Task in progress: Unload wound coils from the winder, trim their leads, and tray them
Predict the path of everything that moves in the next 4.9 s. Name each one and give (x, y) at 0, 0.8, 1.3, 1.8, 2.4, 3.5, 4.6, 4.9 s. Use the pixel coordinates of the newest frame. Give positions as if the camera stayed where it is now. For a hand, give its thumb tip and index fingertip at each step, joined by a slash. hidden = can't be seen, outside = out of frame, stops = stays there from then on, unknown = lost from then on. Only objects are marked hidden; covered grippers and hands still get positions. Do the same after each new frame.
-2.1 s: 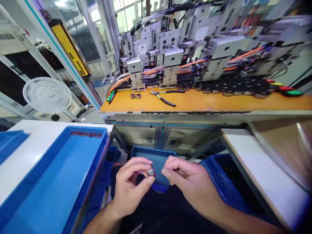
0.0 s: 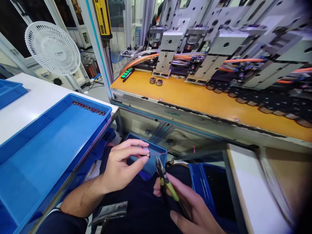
red wound stator coil: (146, 152) (146, 154) (146, 158) (146, 162) (145, 162) (74, 140) (97, 112) (98, 112)
green and black cutting pliers: (167, 184) (164, 181) (164, 183) (164, 186) (164, 186) hidden hidden (188, 88)
left hand: (146, 159)/(152, 154) (145, 161)/(151, 156) (145, 166)/(138, 152) (143, 171)/(140, 152) (142, 170)/(140, 152) (77, 141)/(79, 138) (103, 111)/(104, 106) (134, 86)/(134, 80)
right hand: (171, 210)/(162, 175) (164, 194)/(156, 169) unknown

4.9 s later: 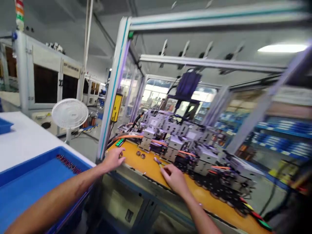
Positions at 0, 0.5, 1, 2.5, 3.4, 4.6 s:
red wound stator coil: (84, 172) (88, 174) (91, 176) stops
copper wound stator coil: (138, 153) (130, 149) (124, 219) outside outside outside
left hand: (126, 157)/(126, 151) (134, 145)/(132, 142) (131, 229)/(127, 195) outside/(134, 224) outside outside

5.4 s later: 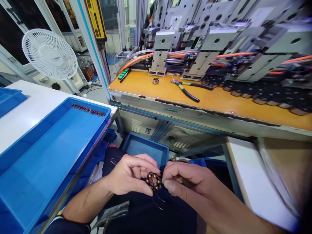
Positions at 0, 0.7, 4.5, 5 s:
copper wound stator coil: (154, 181) (154, 188) hidden hidden
left hand: (154, 203)/(158, 172) (150, 203)/(159, 180) unknown
right hand: (160, 178)/(169, 192) (171, 193)/(161, 186) unknown

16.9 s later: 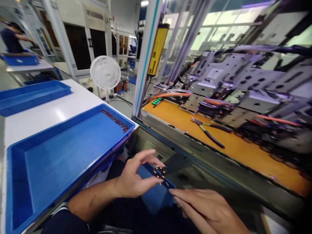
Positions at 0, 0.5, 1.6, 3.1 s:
copper wound stator coil: (159, 172) (169, 185) (169, 187) (178, 215)
left hand: (163, 184)/(156, 152) (167, 194)/(174, 164) (175, 199)/(175, 180) (187, 227)/(187, 210)
right hand: (179, 207)/(166, 202) (177, 189)/(180, 189) (196, 194)/(191, 202) (189, 207)/(185, 201)

